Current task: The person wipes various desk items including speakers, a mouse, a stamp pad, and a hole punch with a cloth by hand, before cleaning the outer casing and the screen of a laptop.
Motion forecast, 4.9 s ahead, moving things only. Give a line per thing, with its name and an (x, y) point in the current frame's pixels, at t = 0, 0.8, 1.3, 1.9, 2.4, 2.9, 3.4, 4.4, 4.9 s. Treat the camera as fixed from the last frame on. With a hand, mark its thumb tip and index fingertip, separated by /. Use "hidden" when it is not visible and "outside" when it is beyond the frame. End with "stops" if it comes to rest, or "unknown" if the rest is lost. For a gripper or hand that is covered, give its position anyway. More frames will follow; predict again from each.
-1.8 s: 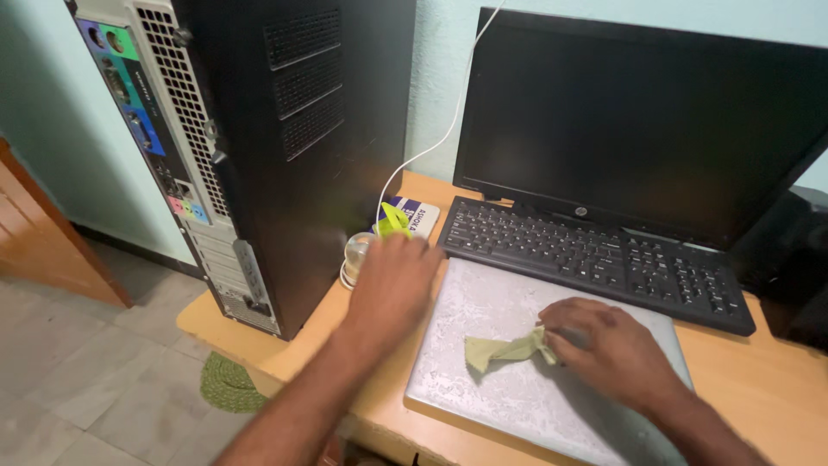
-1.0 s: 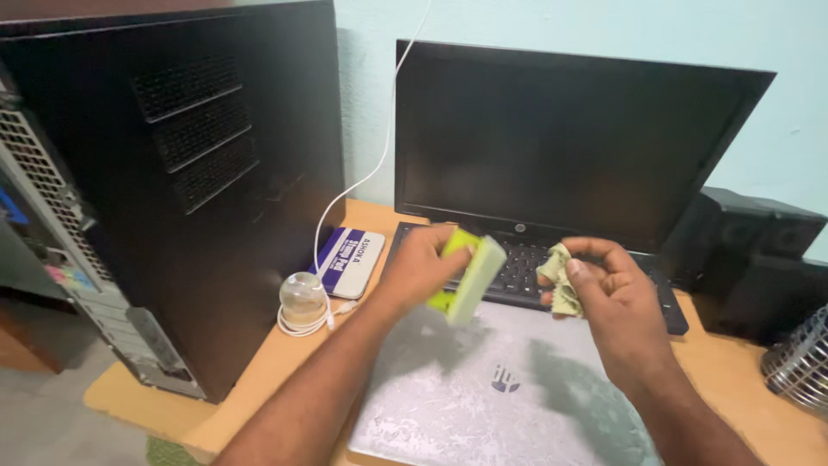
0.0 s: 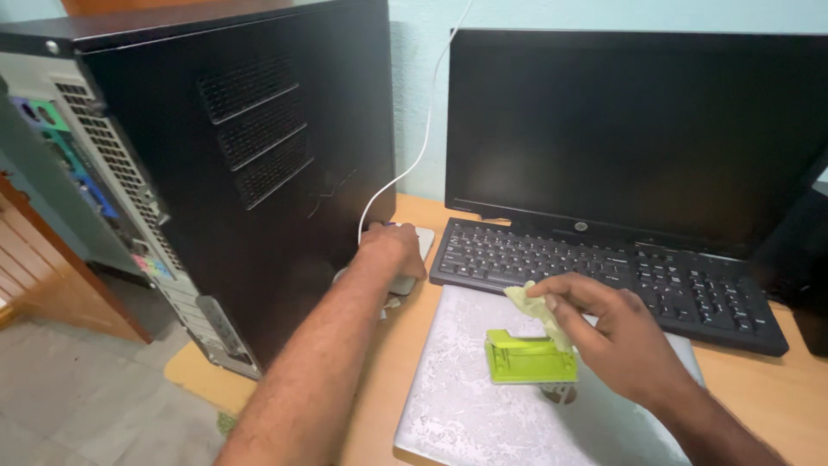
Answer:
pale green cloth: (540, 312) (627, 276) (634, 246) (596, 260) (628, 240) (611, 241) (555, 212) (503, 260) (581, 184)
white and blue stamp pad tin: (409, 255) (499, 232) (623, 254) (551, 270) (544, 262) (549, 270) (547, 243) (519, 220) (549, 258)
left hand: (415, 279)/(403, 250) (466, 232)/(483, 218) (557, 235)/(568, 208) (546, 235)/(556, 240) (554, 249)/(547, 232) (550, 253)/(550, 233) (514, 220)/(574, 230) (483, 201)/(546, 208) (552, 233)/(565, 219)
right hand: (551, 301)/(536, 297) (651, 269)/(632, 252) (652, 265)/(643, 250) (610, 234)/(593, 232) (648, 222)/(642, 222) (662, 227)/(658, 225) (523, 304)/(530, 239) (512, 293)/(519, 222) (587, 194)/(587, 201)

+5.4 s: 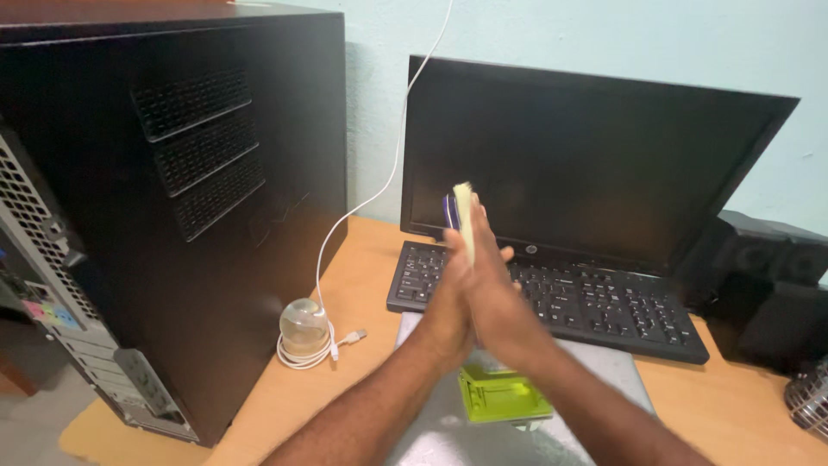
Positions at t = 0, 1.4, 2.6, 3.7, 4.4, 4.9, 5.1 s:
pale green cloth: (464, 217) (687, 386) outside (575, 275) (506, 279) (527, 273) (545, 289)
lime green hole punch: (505, 393) (505, 393) (505, 393) (524, 322) (508, 296) (502, 303) (492, 320)
white and blue stamp pad tin: (452, 227) (641, 328) outside outside stops
left hand: (440, 232)/(472, 218) (598, 299)/(567, 255) outside/(773, 454) (517, 314)/(499, 310) (475, 257)/(521, 259) (479, 263)/(513, 253) (490, 270)/(523, 258)
right hand: (464, 259)/(469, 208) (686, 429)/(713, 342) outside (598, 282)/(583, 258) (500, 368)/(506, 303) (515, 353)/(534, 278) (500, 371)/(516, 289)

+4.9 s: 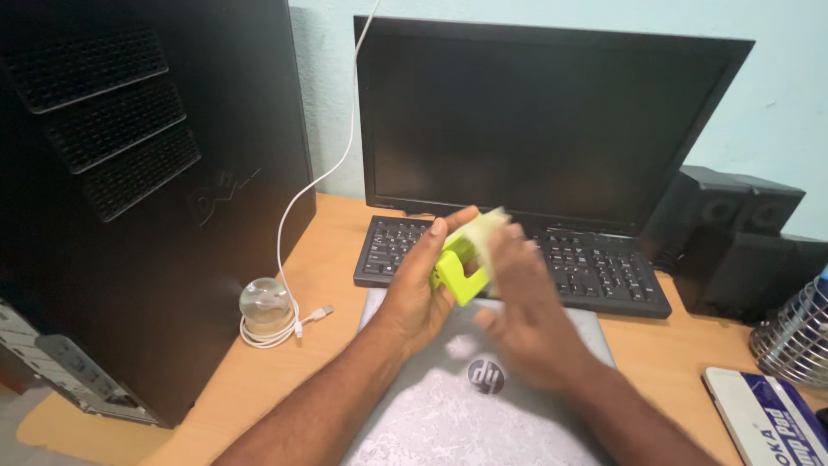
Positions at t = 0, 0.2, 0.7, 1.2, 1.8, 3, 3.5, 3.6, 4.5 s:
pale green cloth: (486, 233) (504, 248) (487, 277) (508, 301) (476, 308) (455, 247) (455, 247) (464, 244) (466, 287)
lime green hole punch: (463, 265) (453, 283) (474, 305) (492, 343) (475, 326) (460, 257) (458, 265) (463, 268) (467, 267)
left hand: (436, 224)/(474, 213) (447, 230)/(483, 218) (470, 254)/(495, 263) (484, 270)/(511, 280) (478, 252)/(507, 258) (399, 212)/(471, 222) (392, 216)/(472, 231) (392, 212)/(479, 232) (414, 219)/(469, 244)
right hand: (475, 315)/(495, 238) (459, 333)/(475, 249) (496, 286)/(480, 245) (502, 312)/(506, 316) (498, 299)/(487, 283) (475, 352)/(452, 284) (478, 328)/(461, 284) (477, 317)/(458, 278) (474, 299)/(472, 284)

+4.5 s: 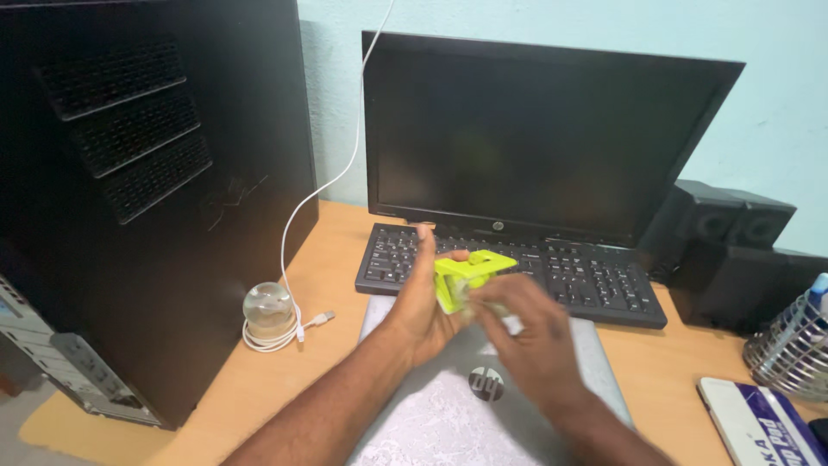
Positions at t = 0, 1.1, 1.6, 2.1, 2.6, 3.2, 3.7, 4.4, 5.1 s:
pale green cloth: (468, 296) (505, 270) (493, 307) (523, 300) (528, 299) (558, 275) (523, 273) (451, 321) (531, 270)
lime green hole punch: (470, 277) (470, 258) (481, 261) (492, 277) (495, 281) (492, 279) (485, 286) (500, 277) (487, 281)
left hand: (417, 230)/(471, 254) (469, 266)/(477, 249) (472, 277)/(478, 244) (480, 275)/(489, 252) (485, 284)/(495, 256) (477, 295)/(488, 253) (480, 306)/(494, 261) (475, 290)/(480, 257) (469, 270)/(484, 277)
right hand: (477, 308)/(474, 294) (512, 279)/(507, 259) (499, 294)/(494, 281) (523, 277)/(526, 271) (530, 275)/(530, 261) (573, 256)/(559, 251) (526, 275)/(514, 262) (479, 310)/(461, 287) (534, 272)/(520, 262)

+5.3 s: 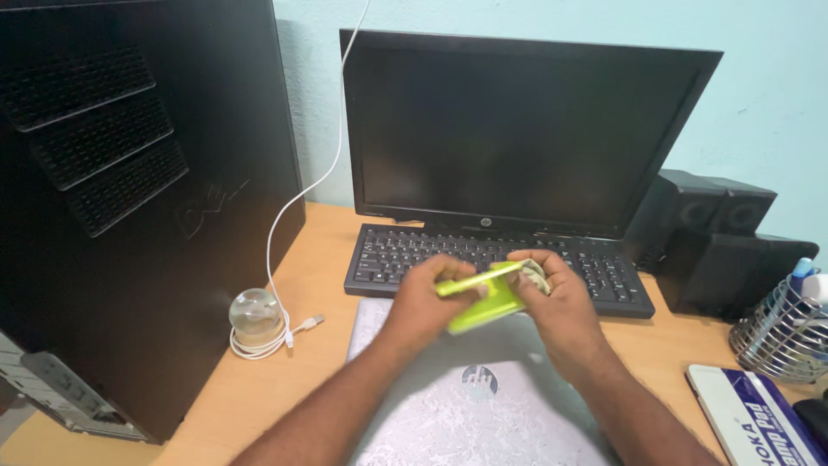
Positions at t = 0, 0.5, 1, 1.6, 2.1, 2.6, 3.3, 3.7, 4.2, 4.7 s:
pale green cloth: (534, 274) (499, 235) (557, 297) outside outside (588, 371) (476, 380) (495, 387) (519, 361) (522, 412)
lime green hole punch: (484, 294) (472, 274) (527, 275) (796, 439) (784, 438) stops
silver HP laptop: (479, 382) (479, 382) (479, 382) (479, 382) (479, 382) (479, 382) (479, 382) (479, 382) (486, 397) (488, 417)
left hand: (479, 289)/(476, 272) (453, 254)/(487, 262) (503, 249)/(542, 267) outside/(732, 377) (740, 465)/(739, 373) (550, 366)/(572, 372) (418, 360)/(442, 339) (455, 408)/(453, 395) (396, 318)/(386, 305) (406, 330)/(402, 319)
right hand: (513, 272)/(505, 259) (497, 282)/(503, 236) (561, 337)/(563, 309) outside/(826, 460) outside (634, 375)/(615, 357) (526, 358)/(524, 359) (493, 423)/(477, 376) (512, 430)/(504, 357) outside/(522, 403)

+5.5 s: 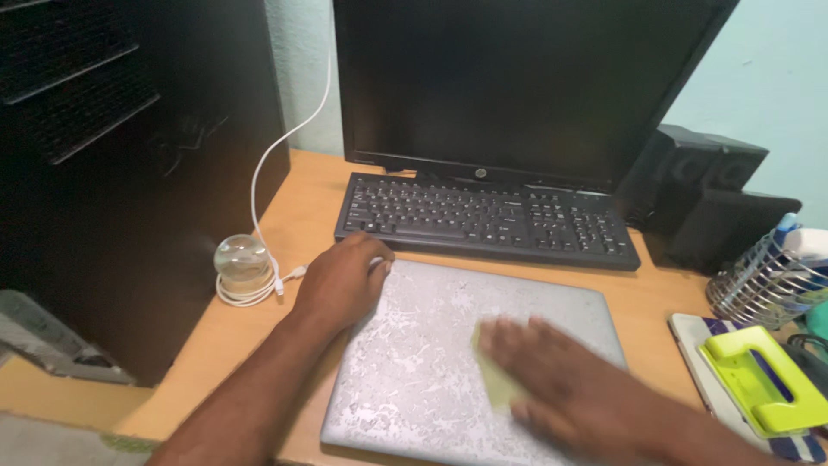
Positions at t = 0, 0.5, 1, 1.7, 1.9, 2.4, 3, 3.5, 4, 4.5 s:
pale green cloth: (498, 366) (370, 335) (345, 339) (572, 432) (497, 376) (459, 410) (351, 400) (552, 316) (439, 286) (579, 345)
left hand: (384, 263)/(384, 261) (350, 214)/(362, 240) (341, 212)/(361, 241) (411, 296)/(424, 270) (404, 287)/(419, 265) (410, 284)/(419, 263) (388, 250)/(415, 243) (365, 224)/(402, 229) (398, 256)/(396, 257) (404, 273)/(347, 273)
right hand: (509, 397)/(490, 326) (375, 384)/(374, 308) (348, 364)/(347, 303) outside/(553, 390) (493, 426)/(483, 350) outside/(454, 427) outside/(306, 414) (529, 376)/(539, 307) (434, 332)/(444, 276) (574, 376)/(591, 322)

